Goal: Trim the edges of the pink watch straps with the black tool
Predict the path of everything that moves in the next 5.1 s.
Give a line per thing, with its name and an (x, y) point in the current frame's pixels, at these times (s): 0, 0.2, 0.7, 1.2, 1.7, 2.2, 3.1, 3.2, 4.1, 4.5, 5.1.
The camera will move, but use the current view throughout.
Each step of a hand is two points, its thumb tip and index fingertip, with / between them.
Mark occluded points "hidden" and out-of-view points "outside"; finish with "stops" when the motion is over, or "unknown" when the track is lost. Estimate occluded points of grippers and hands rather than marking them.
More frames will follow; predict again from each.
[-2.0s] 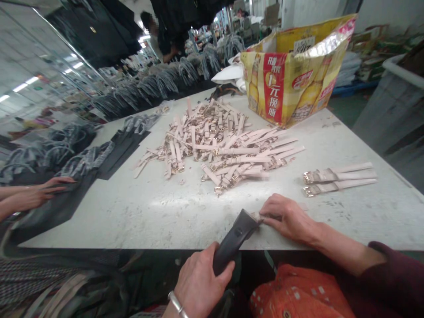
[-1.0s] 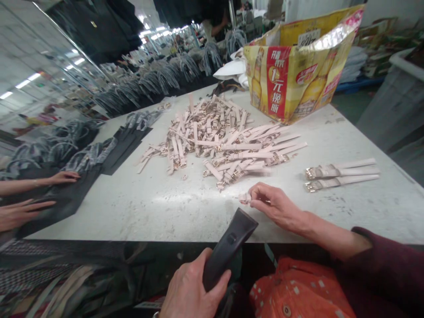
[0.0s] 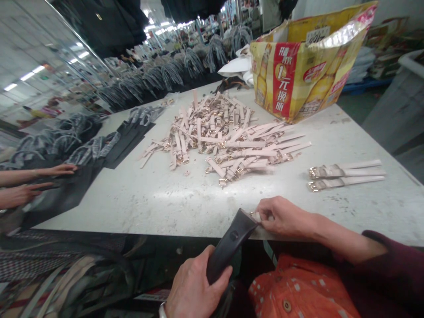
black electric trimmer: (230, 244) (235, 242) (238, 236) (237, 232) (235, 230) (238, 234) (241, 227) (241, 229) (249, 239) (254, 237) (255, 230)
pink buckled strap: (257, 215) (262, 217) (265, 217) (268, 216) (275, 218) (274, 218) (278, 218) (278, 218) (281, 211) (284, 211) (285, 212)
left hand: (223, 266)/(219, 263) (228, 262)/(222, 261) (227, 254)/(219, 255) (226, 250)/(220, 251) (225, 247)/(219, 248) (226, 252)/(220, 250) (228, 247)/(222, 247) (228, 248)/(222, 249) (231, 266)/(229, 253) (233, 266)/(232, 251) (238, 248)/(235, 239)
right hand: (269, 222)/(269, 226) (273, 222)/(274, 227) (268, 213)/(271, 218) (268, 208)/(261, 207) (274, 226)/(261, 208) (281, 224)/(263, 211) (282, 222)/(261, 205) (281, 222)/(261, 203) (281, 219)/(267, 202) (281, 218)/(267, 199) (285, 216)/(269, 196)

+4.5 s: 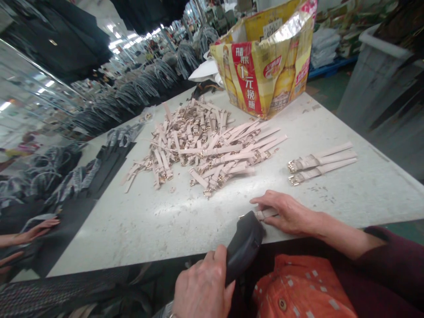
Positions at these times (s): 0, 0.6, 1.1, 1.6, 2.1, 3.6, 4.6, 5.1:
black electric trimmer: (242, 246) (243, 239) (242, 230) (220, 244) (214, 233) (225, 258) hidden hidden
pink buckled strap: (268, 213) (270, 214) (271, 213) (266, 216) (264, 219) (264, 237) (323, 160) (327, 161)
left hand: (222, 284)/(222, 267) (226, 264)/(224, 253) (230, 250)/(225, 249) (210, 265)/(205, 267) (209, 254)/(205, 255) (220, 285)/(217, 284) unknown
right hand: (268, 220)/(250, 204) (270, 217)/(251, 201) (271, 218)/(251, 200) (268, 222)/(251, 204) (268, 222)/(255, 210) (271, 231)/(269, 237) (317, 154)/(311, 152) (269, 164)/(263, 161)

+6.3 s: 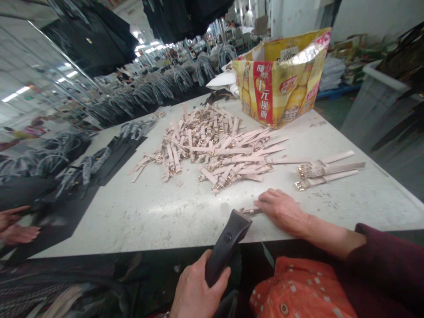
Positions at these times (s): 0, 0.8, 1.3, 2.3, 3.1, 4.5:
black electric trimmer: (227, 246) (239, 229) (227, 235) (232, 221) (225, 229) (230, 243)
pink buckled strap: (255, 210) (267, 211) (265, 213) (266, 212) (261, 213) (261, 220)
left hand: (222, 268)/(221, 269) (231, 248)/(225, 248) (219, 250)/(213, 254) (226, 239)/(220, 240) (223, 248)/(218, 252) (223, 265)/(219, 262)
right hand: (262, 209)/(258, 208) (268, 217)/(256, 205) (271, 218)/(257, 202) (274, 214)/(258, 197) (267, 211)/(267, 216) (260, 214)/(261, 215)

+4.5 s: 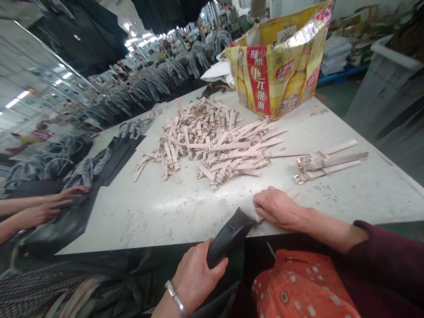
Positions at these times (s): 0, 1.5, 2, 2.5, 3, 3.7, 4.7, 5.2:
black electric trimmer: (229, 238) (233, 238) (238, 238) (253, 226) (244, 231) (238, 230) (230, 226) (229, 231)
pink buckled strap: (260, 215) (267, 209) (271, 208) (276, 203) (275, 203) (273, 205) (268, 206) (281, 188)
left hand: (222, 259)/(219, 256) (224, 257)/(220, 258) (226, 259)/(221, 256) (238, 250)/(233, 240) (230, 253)/(226, 242) (227, 247)/(221, 247) (224, 244)/(221, 248) (223, 247)/(221, 249)
right hand: (258, 209)/(260, 210) (270, 212)/(267, 213) (269, 212)/(265, 211) (271, 205)/(255, 193) (272, 204)/(255, 188) (271, 205)/(256, 192) (268, 212)/(266, 210) (280, 190)/(276, 189)

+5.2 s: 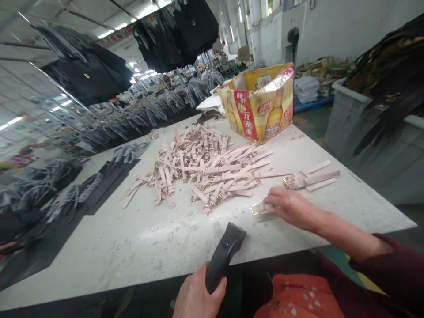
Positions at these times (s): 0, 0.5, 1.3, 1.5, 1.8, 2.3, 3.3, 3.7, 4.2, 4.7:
black electric trimmer: (224, 257) (215, 263) (217, 268) (221, 269) (235, 259) (234, 254) (235, 249) (236, 250) (236, 252) (231, 253)
pink buckled strap: (266, 208) (313, 185) stops
pink buckled strap: (273, 174) (272, 173) (259, 216) (260, 226) (264, 226) (259, 228) stops
left hand: (218, 277)/(216, 280) (210, 283)/(211, 284) (214, 291)/(215, 292) (215, 294)/(215, 296) (227, 282)/(222, 283) (226, 275)/(221, 279) (227, 272)/(224, 272) (228, 274)/(225, 276) (228, 275)/(223, 276) (223, 276)/(218, 278)
right hand: (270, 210)/(267, 209) (277, 177)/(275, 170) (264, 214)/(261, 212) (265, 228)/(260, 226) (269, 229)/(263, 228) (264, 231)/(261, 233) (263, 230)/(262, 232) (262, 228)/(264, 231) (254, 217)/(266, 227) (268, 229)/(253, 221)

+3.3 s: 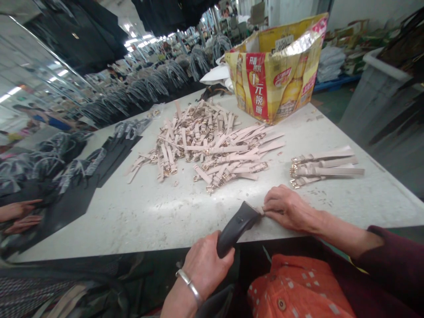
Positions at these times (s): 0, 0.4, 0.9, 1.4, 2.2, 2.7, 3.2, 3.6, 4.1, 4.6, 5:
black electric trimmer: (237, 229) (237, 230) (238, 232) (232, 232) (232, 229) (229, 227) (245, 227) (249, 219) (250, 218) (225, 227) (229, 245)
pink buckled strap: (263, 211) (263, 213) (266, 211) (265, 211) (268, 211) (270, 210) (276, 211) (277, 210) (276, 212) (261, 219) (263, 224)
left hand: (228, 249)/(225, 249) (229, 251)/(225, 252) (229, 252)/(223, 252) (224, 253)/(218, 253) (224, 249)/(219, 249) (223, 246)/(217, 248) (231, 241)/(226, 244) (235, 237)/(230, 238) (237, 237)/(232, 236) (219, 247)/(213, 250) (222, 267)/(218, 265)
right hand: (267, 213)/(265, 215) (265, 212)/(267, 214) (259, 201)/(270, 211) (272, 213)/(257, 204) (273, 215)/(265, 213) (273, 215)/(261, 206) (279, 218)/(257, 193) (277, 217)/(258, 190) (275, 216)/(269, 213) (270, 214)/(268, 220) (271, 222)/(269, 226)

